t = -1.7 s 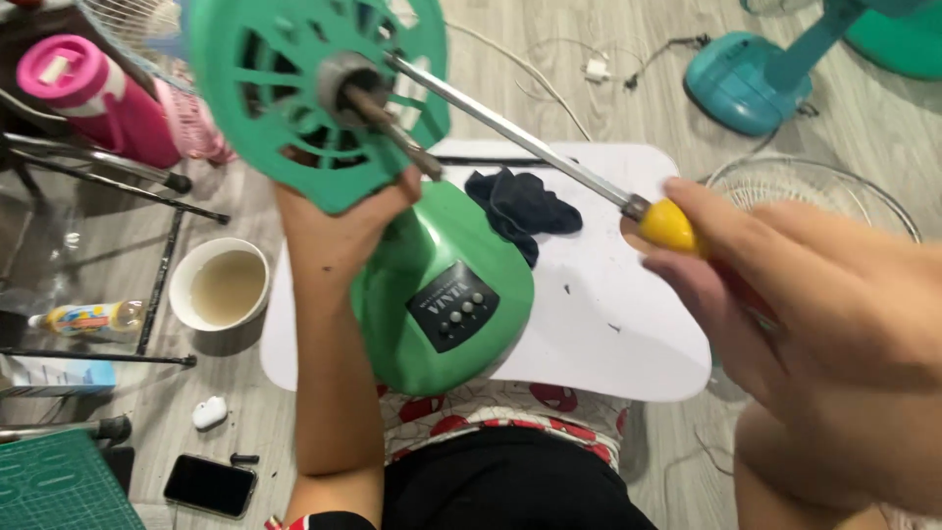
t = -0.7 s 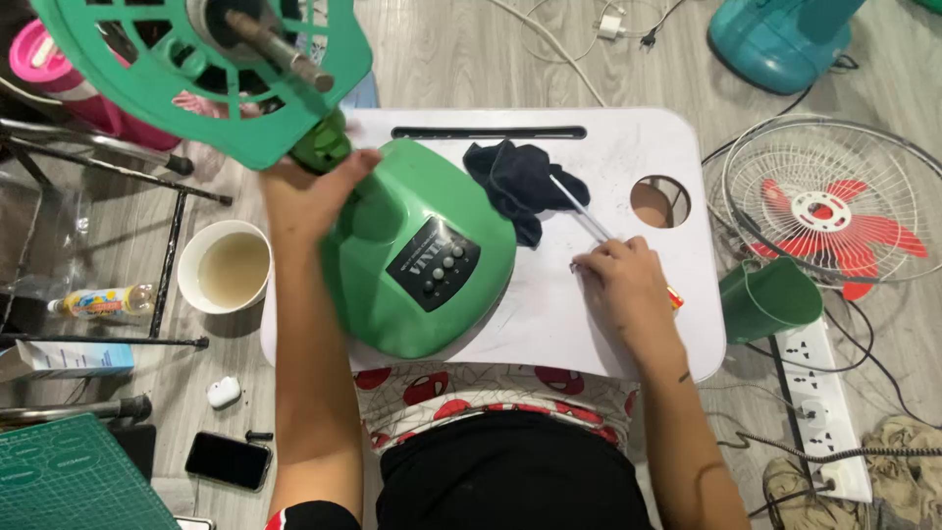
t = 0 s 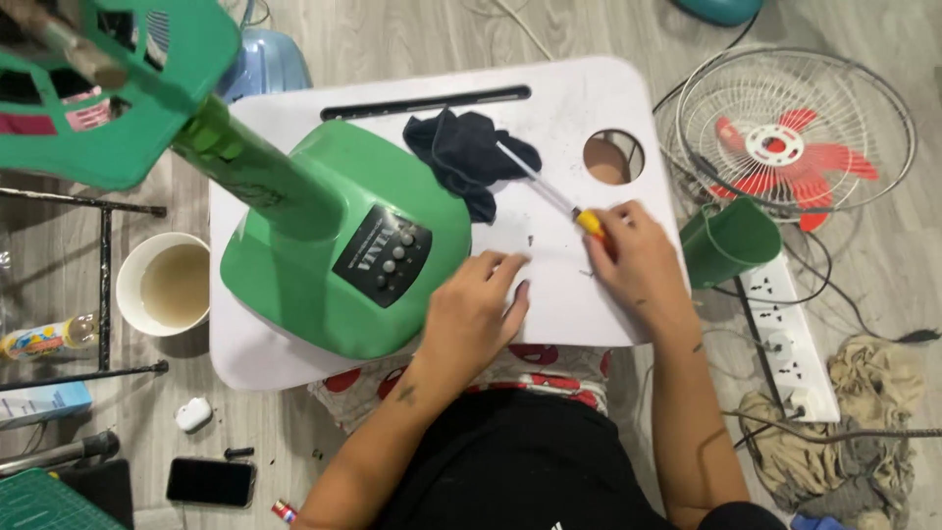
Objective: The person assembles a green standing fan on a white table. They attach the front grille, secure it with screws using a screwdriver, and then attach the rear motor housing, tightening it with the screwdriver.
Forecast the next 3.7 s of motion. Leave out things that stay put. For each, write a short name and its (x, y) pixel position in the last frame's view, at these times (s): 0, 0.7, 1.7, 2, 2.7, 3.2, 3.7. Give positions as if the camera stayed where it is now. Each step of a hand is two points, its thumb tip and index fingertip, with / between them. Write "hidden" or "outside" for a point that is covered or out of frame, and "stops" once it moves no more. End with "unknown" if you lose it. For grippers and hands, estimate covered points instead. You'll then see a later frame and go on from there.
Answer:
red and yellow screwdriver: (577, 215) (638, 285) (629, 296) (631, 296) (597, 263) (450, 246) (404, 246)
small dark screw: (530, 240) (519, 232) (499, 258) (500, 258) (336, 213) (138, 96) (49, 103)
left hand: (520, 286)/(522, 252) (513, 239)/(509, 231) (485, 260)/(495, 249) (485, 265)/(494, 252) (337, 234)/(318, 211) (251, 209)/(69, 120) (97, 193)/outside
right hand: (590, 243)/(591, 210) (662, 312)/(663, 280) (652, 322)/(652, 286) (652, 322)/(653, 286) (655, 320)/(752, 274) (501, 312)/(567, 266) (516, 333)/(542, 264)

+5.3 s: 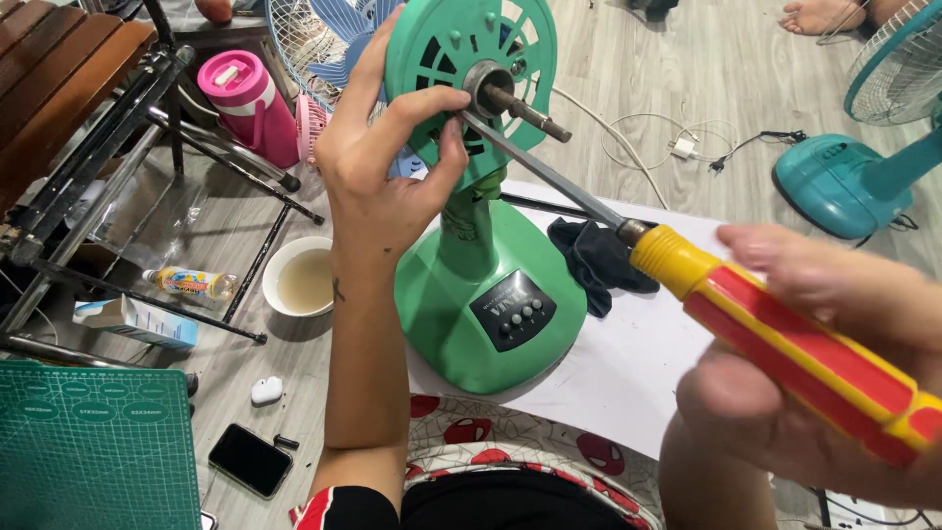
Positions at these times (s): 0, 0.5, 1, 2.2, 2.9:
red and yellow screwdriver: (633, 233) (636, 225) (620, 243) (618, 217) (617, 216)
small dark screw: (464, 112) (466, 111) (456, 108) hidden (434, 95)
left hand: (462, 133)/(463, 99) (466, 129)/(462, 102) (480, 142)/(464, 97) (479, 116)/(484, 100) (648, 247)/(658, 167)
right hand: (705, 391)/(839, 282) (762, 344)/(895, 301) (710, 365)/(799, 290) (672, 331)/(746, 229) (730, 304)/(891, 319)

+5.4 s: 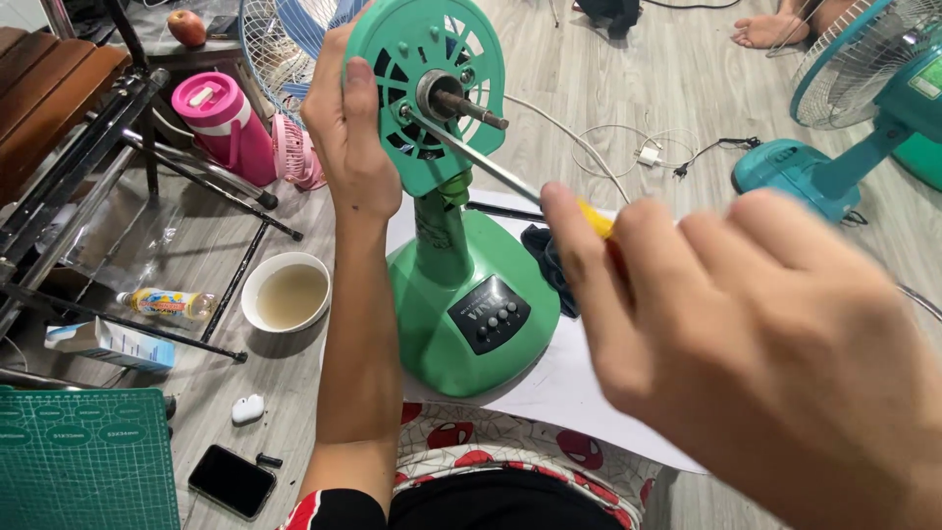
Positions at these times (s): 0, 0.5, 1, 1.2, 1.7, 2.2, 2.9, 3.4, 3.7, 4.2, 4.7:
green table fan body: (440, 224) (440, 225) (445, 235) (429, 232) (439, 222) (443, 219) (436, 219) (480, 231) (510, 234) (496, 242) (507, 234)
red and yellow screwdriver: hidden hidden (681, 193) (752, 225) (648, 302) (641, 309) stops
green rear motor housing: (778, 406) (778, 406) (778, 406) (778, 406) (778, 406) (778, 406) (778, 406) (778, 415) (845, 410) (865, 341) (720, 260)
left hand: (363, 67)/(391, 9) (384, 86)/(398, 19) (394, 103)/(373, 27) (403, 155)/(299, 69) (467, 162)/(424, 122) (454, 163)/(422, 122) (425, 153)/(416, 146) (454, 221)/(460, 153) (494, 250)/(527, 172) (526, 237)/(512, 226) (493, 277)/(483, 224)

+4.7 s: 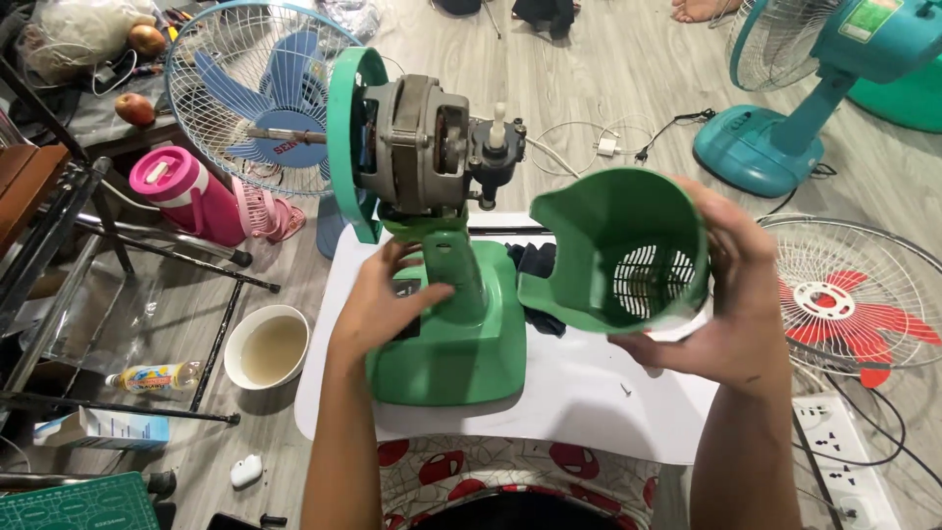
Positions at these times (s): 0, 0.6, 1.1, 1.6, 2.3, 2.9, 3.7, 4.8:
green rear motor housing: (618, 253) (580, 335) (534, 324) (518, 333) (475, 327) (481, 337) (504, 341) (599, 349)
small dark screw: (626, 390) (626, 390) (626, 390) (626, 390) (626, 390) (626, 390) hidden (631, 372)
left hand: (446, 295)/(430, 244) (556, 421)/(478, 300) (494, 390)/(450, 304) (475, 359)/(459, 301) (428, 389)/(431, 345) (427, 404)/(435, 361) (446, 392)/(471, 362) (542, 361)/(605, 355)
right hand: (613, 340)/(703, 207) (607, 420)/(647, 276) (582, 415)/(589, 337) (621, 402)/(619, 389) (478, 186)/(513, 111) (587, 253)/(589, 222) (603, 386)/(603, 375) (652, 382)/(679, 367)

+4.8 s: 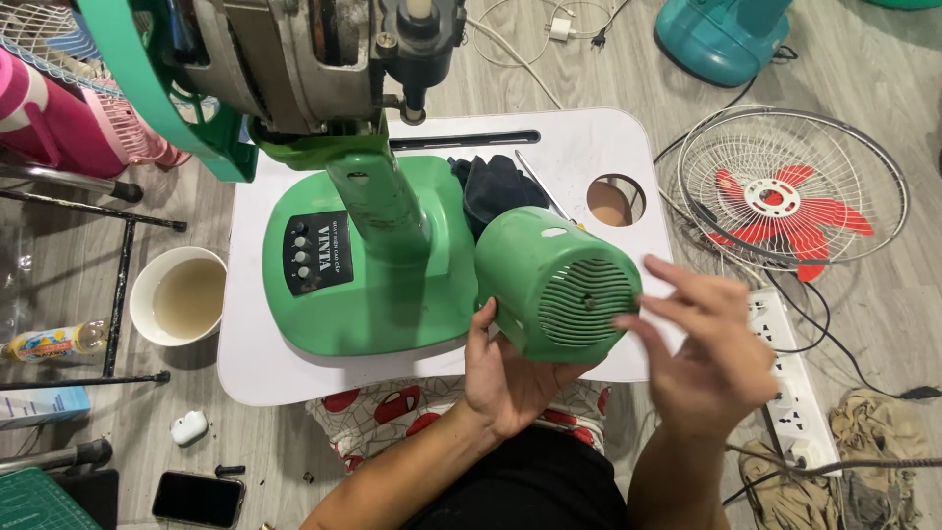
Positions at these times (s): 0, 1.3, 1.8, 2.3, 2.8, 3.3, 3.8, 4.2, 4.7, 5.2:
red and yellow screwdriver: (571, 219) (784, 322) (775, 326) (781, 299) (814, 241) (787, 157) (720, 91) (695, 79) (715, 72) (732, 66)
green rear motor housing: (556, 284) (539, 271) (537, 274) (500, 273) (584, 191) (485, 68) (305, 20) (307, 16) (258, 7) (295, 11)
small dark screw: (589, 302) (574, 263) (579, 271) hidden hidden hidden hidden hidden hidden hidden
left hand: (494, 299)/(562, 287) (485, 290)/(551, 285) (489, 293)/(555, 288) (486, 321)/(504, 290) (571, 289)/(573, 251) (513, 190)/(486, 125) (392, 151)/(427, 93) (369, 144)/(422, 72) (375, 159)/(413, 91) (380, 157)/(420, 76)
right hand: (614, 318)/(645, 302) (936, 395)/(913, 337) (933, 395)/(904, 329) (898, 323)/(900, 306) (878, 259)/(893, 221) (846, 183)/(871, 148) (786, 113)/(819, 73) (761, 98)/(796, 55) (789, 94)/(842, 44) (811, 87)/(869, 41)

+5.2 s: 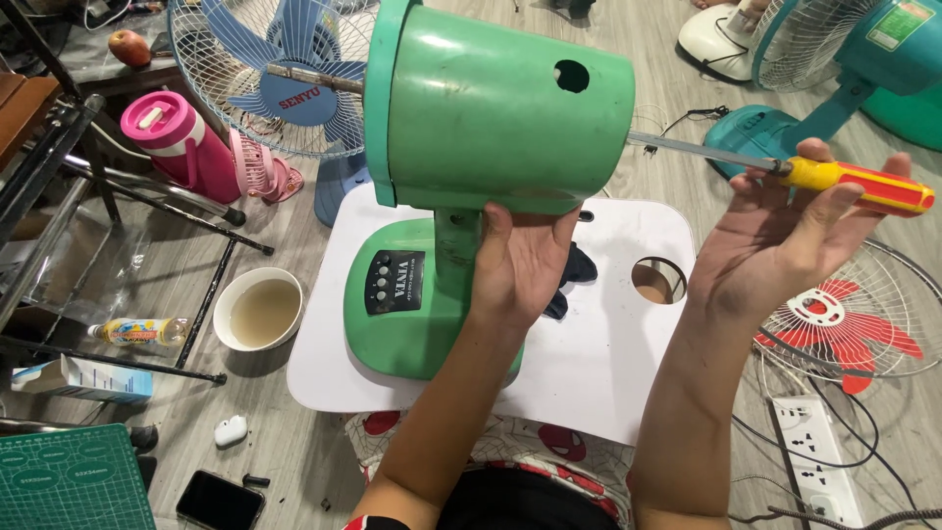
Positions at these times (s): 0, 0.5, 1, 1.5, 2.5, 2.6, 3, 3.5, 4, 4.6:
green table fan body: (456, 238) (456, 238) (456, 238) (456, 238) (456, 238) (456, 238) (465, 235) (460, 237) (463, 239) (478, 233)
red and yellow screwdriver: (782, 168) (778, 168) (784, 168) (783, 171) (770, 184) (780, 184) (798, 196) (673, 295) (598, 321) (598, 321)
green rear motor housing: (509, 110) (503, 114) (507, 114) (512, 113) (524, 109) (524, 109) (524, 109) (524, 109) (524, 109) (546, 100)
left hand: (491, 206)/(527, 151) (487, 208)/(525, 153) (507, 203)/(529, 162) (509, 200)/(525, 162) (506, 267)/(520, 242) (399, 251)/(400, 246) (428, 209)/(343, 81) (431, 203)/(379, 118) (436, 204)/(365, 44) (419, 216)/(409, 36)
right hand: (852, 191)/(904, 160) (848, 193)/(905, 161) (862, 198)/(914, 161) (857, 203)/(906, 168) (830, 217)/(861, 181) (834, 219)/(865, 182) (847, 232)/(854, 202) (705, 284)/(761, 266) (601, 278)/(640, 229) (564, 205)/(686, 75)

